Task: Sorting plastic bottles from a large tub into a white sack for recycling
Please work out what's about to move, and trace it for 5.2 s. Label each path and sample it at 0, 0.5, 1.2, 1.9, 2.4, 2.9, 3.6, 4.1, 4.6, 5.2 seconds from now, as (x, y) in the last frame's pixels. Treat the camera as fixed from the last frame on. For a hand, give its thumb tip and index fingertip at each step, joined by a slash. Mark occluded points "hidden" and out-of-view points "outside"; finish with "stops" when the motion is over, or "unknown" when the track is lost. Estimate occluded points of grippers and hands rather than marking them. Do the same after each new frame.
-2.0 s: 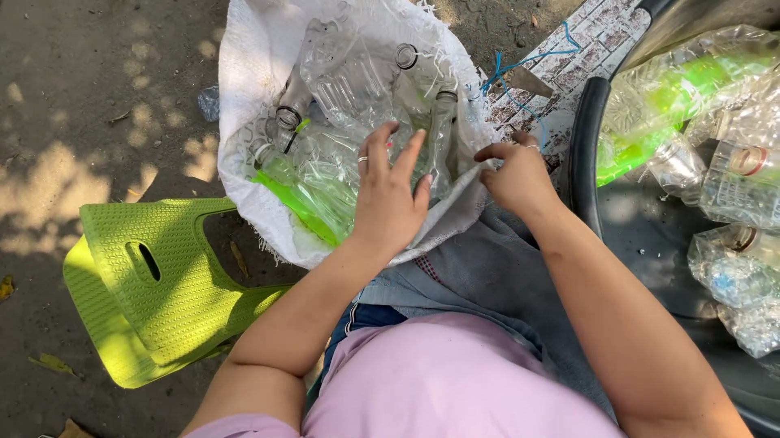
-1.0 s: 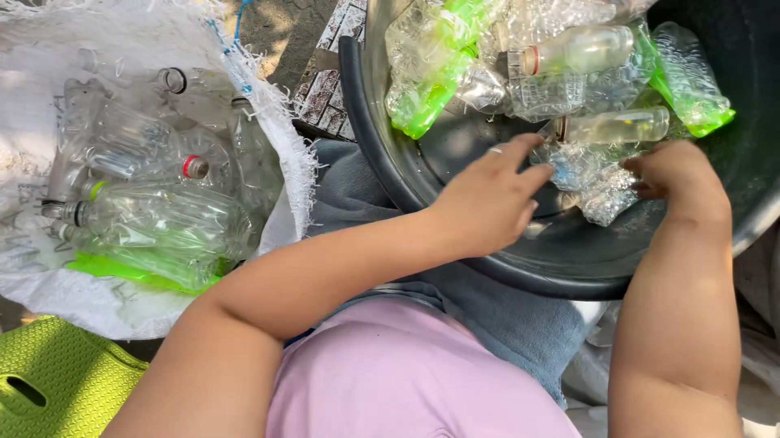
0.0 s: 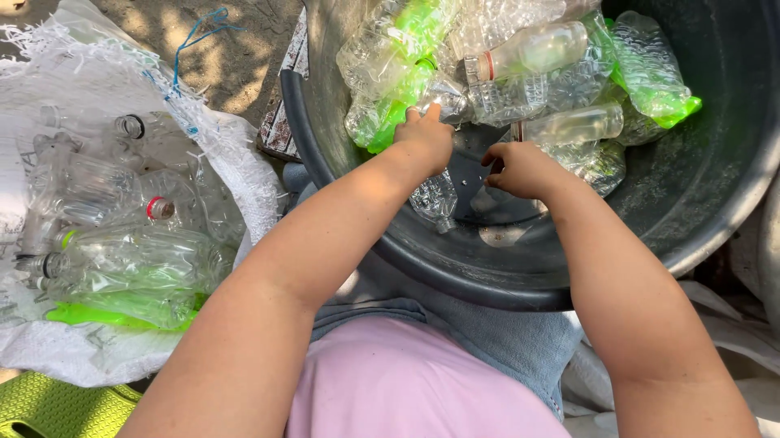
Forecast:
small clear ribbed bottle: (433, 195) (439, 199) (460, 141) (486, 133) (281, 142) (164, 214) (164, 214) (164, 214) (164, 214) hidden
clear bottle with blue neck ring: (579, 164) (579, 164) (579, 164) (579, 164) (579, 164) (579, 164) (504, 213) (407, 203) (470, 164) (223, 178)
left hand: (444, 145)/(446, 138) (431, 164)/(443, 160) (440, 123)/(443, 124) (453, 133)/(458, 134) (225, 211)/(193, 158) (83, 238)/(26, 205) (488, 202)/(485, 191) (438, 190)/(439, 196) (452, 147)/(450, 144) (193, 222)/(160, 176)
right hand: (488, 181)/(485, 169) (471, 202)/(462, 189) (542, 110)/(548, 114) (508, 134)/(524, 111) (319, 174)/(322, 112) (240, 210)/(227, 149) (521, 222)/(514, 221) (520, 215)/(517, 208) (510, 183)/(512, 177) (268, 176)/(270, 149)

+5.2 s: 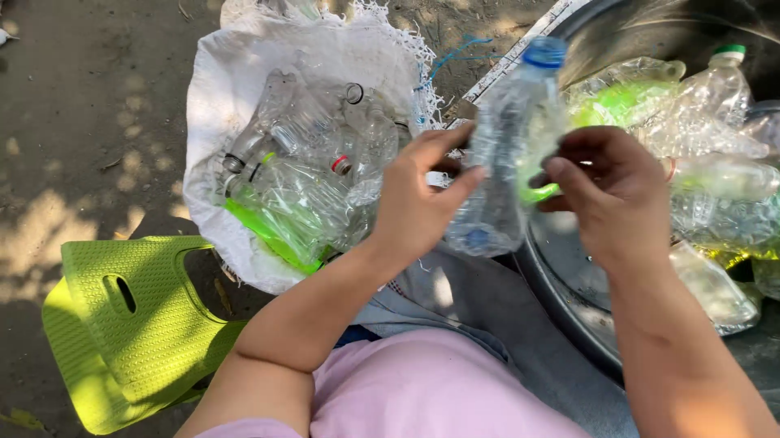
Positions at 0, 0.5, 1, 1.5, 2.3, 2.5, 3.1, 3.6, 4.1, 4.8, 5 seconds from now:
clear bottle with blue neck ring: (509, 152) (327, 150) stops
small bottle with brown neck ring: (709, 282) (709, 282) (687, 285) (595, 232) (678, 214) (610, 178) (457, 170) (357, 164) stops
small bottle with red neck ring: (721, 178) (721, 178) (721, 178) (721, 178) (721, 178) (721, 178) (721, 178) (721, 178) (697, 182) (702, 195) (708, 198)
left hand: (481, 176)/(475, 128) (389, 164)/(371, 121) (624, 323)/(618, 310) (579, 254)/(571, 243) (690, 221)/(636, 179) (607, 203)/(586, 147) (451, 140)/(442, 87) outside (620, 188)/(644, 174) unknown
right hand: (554, 167)/(565, 147) (525, 225)/(519, 193) (695, 304)/(705, 299) (674, 290)/(683, 288) (711, 247)/(712, 214) (634, 229)/(653, 184) (514, 129)/(512, 101) (611, 182)/(599, 158) (733, 232)/(745, 201) (651, 203)/(661, 176) (646, 206)/(656, 186)

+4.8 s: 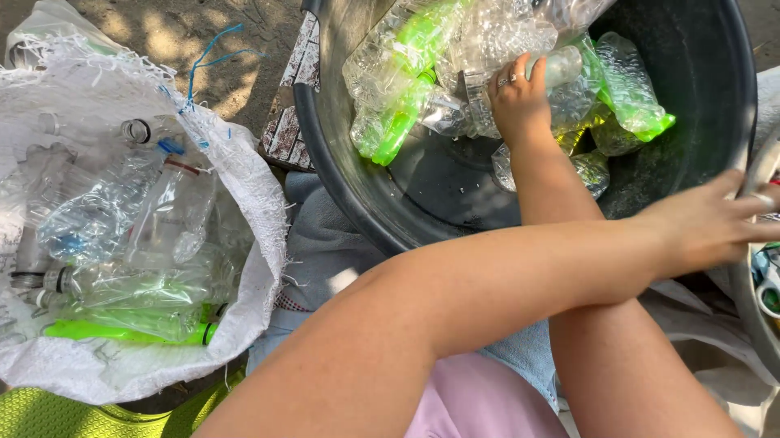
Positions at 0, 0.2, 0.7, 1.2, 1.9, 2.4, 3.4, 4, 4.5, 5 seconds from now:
small bottle with red neck ring: (548, 71) (555, 71) (509, 104) (298, 163) (185, 214) stops
clear capless bottle: (445, 109) (445, 109) (445, 109) (445, 109) (445, 109) (465, 115) (450, 108) (101, 207) (113, 179) (113, 179)
crinkled clear bottle: (587, 174) (587, 174) (587, 174) (587, 174) (587, 174) (587, 174) (587, 174) (587, 174) (587, 174) (527, 225)
right hand: (505, 99)/(502, 69) (502, 104)/(504, 80) (521, 109)/(530, 76) (302, 161)/(298, 135) (531, 144)/(512, 122) (502, 172)/(506, 154) (468, 133)/(471, 116) (181, 209)/(175, 164) (568, 143)/(567, 134) (565, 188)/(571, 194)

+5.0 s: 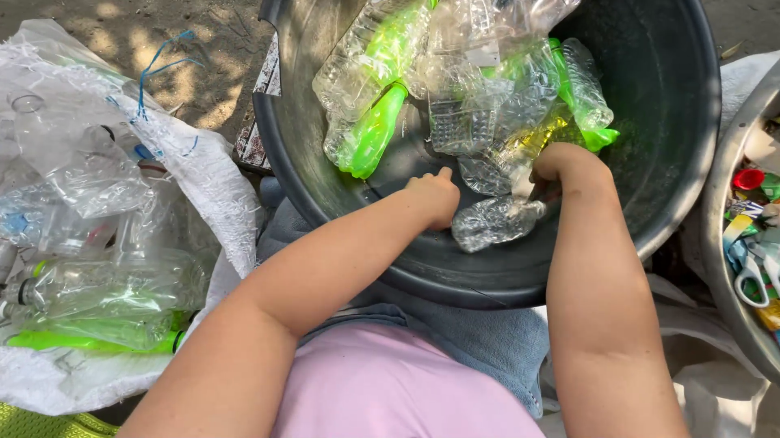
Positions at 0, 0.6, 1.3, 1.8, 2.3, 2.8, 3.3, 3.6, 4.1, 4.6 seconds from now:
crinkled clear bottle: (497, 221) (458, 224) (419, 78) outside outside stops
large clear capless bottle: (524, 103) (524, 103) (524, 103) (524, 103) (524, 103) (524, 103) (491, 135) (503, 187) (459, 78) (322, 92)
left hand: (442, 216)/(446, 197) (452, 190)/(446, 189) (399, 107)/(376, 65) (17, 306)/outside (146, 225)/(39, 180) (451, 183)/(458, 167) (440, 171)/(437, 160) (437, 140)/(417, 154) (454, 120)/(441, 83) (338, 148)/(306, 90)
right hand: (535, 185)/(542, 191) (506, 187)/(506, 188) (456, 115)/(463, 83) (93, 278)/(67, 238) (345, 193)/(327, 158) (506, 173)/(502, 161) (505, 166)/(519, 172) (560, 145)/(571, 173) (498, 149)/(511, 156) (421, 149)/(429, 101)

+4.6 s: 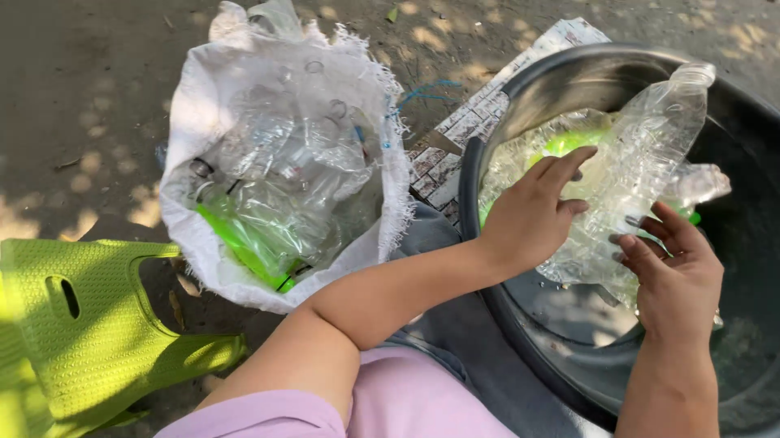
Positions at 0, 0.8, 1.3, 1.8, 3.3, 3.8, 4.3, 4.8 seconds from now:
white woven sack: (286, 170) (286, 170) (286, 170) (286, 170) (286, 170) (286, 170) (308, 158) (295, 158)
large clear capless bottle: (634, 164) (283, 166) (277, 158) (277, 158) (277, 158) hidden hidden hidden
large clear bottle with green cap: (631, 178) (631, 178) (631, 178) (599, 191) (367, 143) (257, 151) (287, 160) (287, 160)
left hand: (576, 204)/(586, 149) (294, 190)/(275, 158) (509, 196)/(515, 143) (541, 242)/(535, 234) (354, 259)/(319, 201) (285, 224)/(250, 189) (346, 166)/(322, 115) (360, 168)/(352, 123)
right hand: (628, 239)/(654, 205) (428, 212)/(427, 174) (663, 267)/(669, 261) (574, 234)/(580, 224) (421, 229)/(432, 176) (380, 187)/(402, 159) (403, 207)/(428, 176) (417, 220)/(422, 191)

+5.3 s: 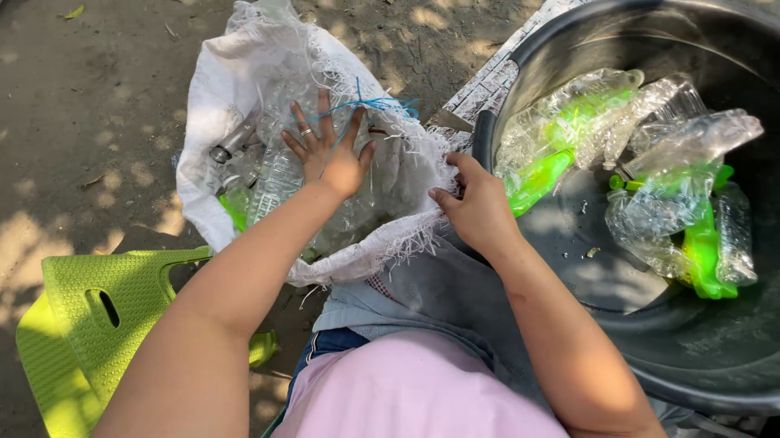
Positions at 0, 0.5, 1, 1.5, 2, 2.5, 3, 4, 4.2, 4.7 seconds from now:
large clear bottle with green cap: (299, 152) (307, 175) stops
green plastic bottle: (539, 180) (536, 193) (533, 201) (535, 203) (604, 211) (405, 169) (284, 198) stops
crumpled clear bottle: (658, 209) (658, 209) (658, 209) (658, 209) (658, 209) (658, 209) (646, 209) (627, 209) (618, 212) (577, 140)
left hand: (373, 142)/(360, 110) (613, 200)/(618, 147) (547, 205)/(530, 193) (536, 209)/(519, 197) (597, 218)/(582, 223) (390, 237)/(356, 174) (381, 238)/(343, 179) (568, 246)/(554, 238) (595, 249)/(570, 245) (606, 261)/(547, 178)
right hand: (435, 192)/(447, 158) (583, 198)/(584, 180) (580, 257)/(579, 259) (560, 214)/(562, 213) (621, 226)/(615, 219) (442, 215)/(432, 174) (572, 214)/(581, 162) (620, 246)/(616, 252) (608, 238)/(605, 251) (606, 197)/(607, 173)

